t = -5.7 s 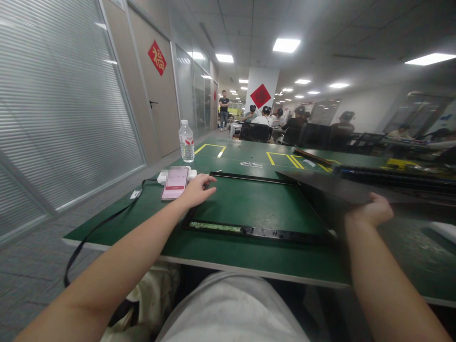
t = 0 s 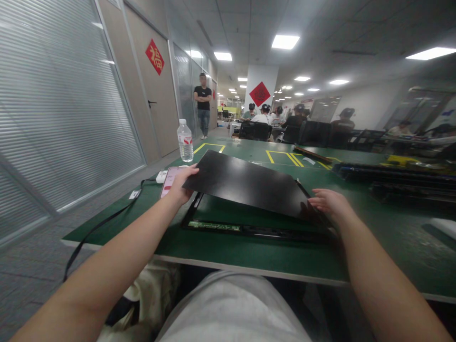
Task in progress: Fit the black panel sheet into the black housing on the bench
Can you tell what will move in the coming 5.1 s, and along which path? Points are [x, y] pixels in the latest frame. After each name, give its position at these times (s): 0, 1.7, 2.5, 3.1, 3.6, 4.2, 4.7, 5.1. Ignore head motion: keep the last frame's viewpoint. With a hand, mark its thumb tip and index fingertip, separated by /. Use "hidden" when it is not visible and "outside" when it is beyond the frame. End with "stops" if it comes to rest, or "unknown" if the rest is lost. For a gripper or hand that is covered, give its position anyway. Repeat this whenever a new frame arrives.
black panel sheet: [249, 184] [253, 189] [254, 190] [255, 191] [255, 195] stops
left hand: [201, 171]/[205, 163] [205, 174]/[206, 170] [207, 177]/[209, 173] [208, 180]/[212, 174] [210, 187]/[211, 184] [213, 190]/[212, 188] stops

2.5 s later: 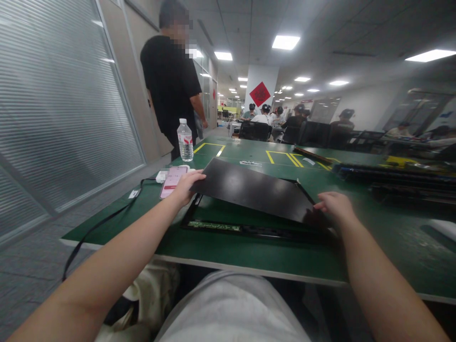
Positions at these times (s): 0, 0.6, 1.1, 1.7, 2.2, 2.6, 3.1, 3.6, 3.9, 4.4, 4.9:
left hand: [207, 177]/[209, 173] [208, 180]/[212, 174] [210, 187]/[211, 184] [213, 190]/[212, 188] [213, 190]/[212, 188] [215, 191]/[214, 185] [214, 189]/[214, 185] [212, 189]/[213, 186] [212, 188]/[211, 186] [214, 186]/[210, 185] [215, 188]/[208, 183]
right hand: [318, 197]/[317, 198] [317, 198]/[316, 198] [317, 199]/[316, 198] [316, 200]/[315, 199] [317, 200]/[314, 199] [313, 197]/[310, 197] [317, 201]/[312, 199] [315, 202]/[310, 201] [313, 202]/[309, 201] [310, 201]/[305, 200] [309, 202]/[305, 201]

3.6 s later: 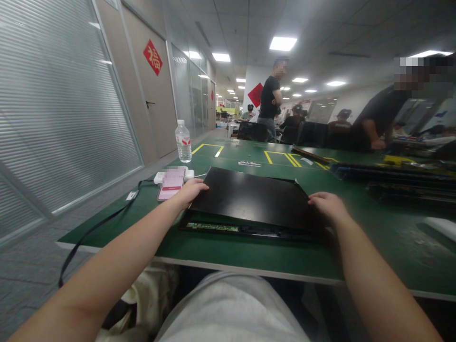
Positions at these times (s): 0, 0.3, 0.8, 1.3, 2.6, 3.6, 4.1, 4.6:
left hand: [210, 189]/[211, 186] [210, 189]/[209, 187] [212, 186]/[208, 186] [213, 189]/[206, 184] [212, 187]/[207, 183] [209, 194]/[203, 196] stops

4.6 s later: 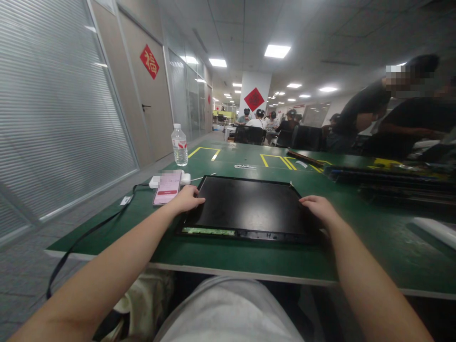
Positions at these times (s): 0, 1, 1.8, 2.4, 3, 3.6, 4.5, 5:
left hand: [204, 200]/[201, 201] [205, 200]/[202, 201] [205, 200]/[201, 201] [206, 200]/[205, 189] [204, 221]/[212, 199] [198, 227]/[216, 198] [200, 225]/[216, 201] [205, 199]/[204, 196]
right hand: [304, 204]/[299, 203] [304, 204]/[298, 202] [304, 204]/[300, 202] [305, 205]/[299, 203] [298, 208]/[290, 202] [298, 209]/[290, 204] [298, 208]/[290, 204] [306, 207]/[301, 203]

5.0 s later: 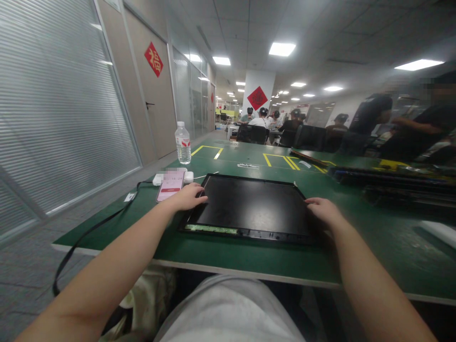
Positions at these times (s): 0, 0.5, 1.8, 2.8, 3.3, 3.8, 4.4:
left hand: [208, 198]/[206, 194] [199, 198]/[207, 193] [203, 194]/[207, 179] [210, 193]/[212, 183] [210, 192]/[212, 182] [210, 191]/[213, 179] [210, 187]/[211, 173]

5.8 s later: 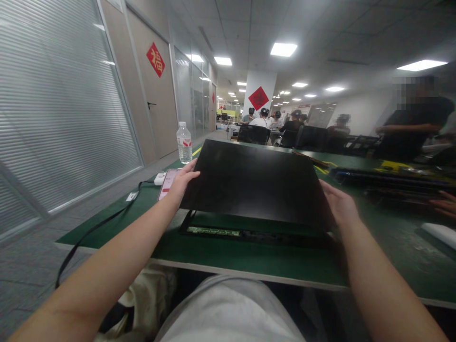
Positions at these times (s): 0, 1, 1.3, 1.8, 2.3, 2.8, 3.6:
black panel sheet: [256, 181] hidden hidden [330, 202] [326, 199] stops
left hand: [202, 174]/[203, 158] [212, 196]/[213, 189] [213, 199]/[215, 192] [213, 202]/[215, 194] stops

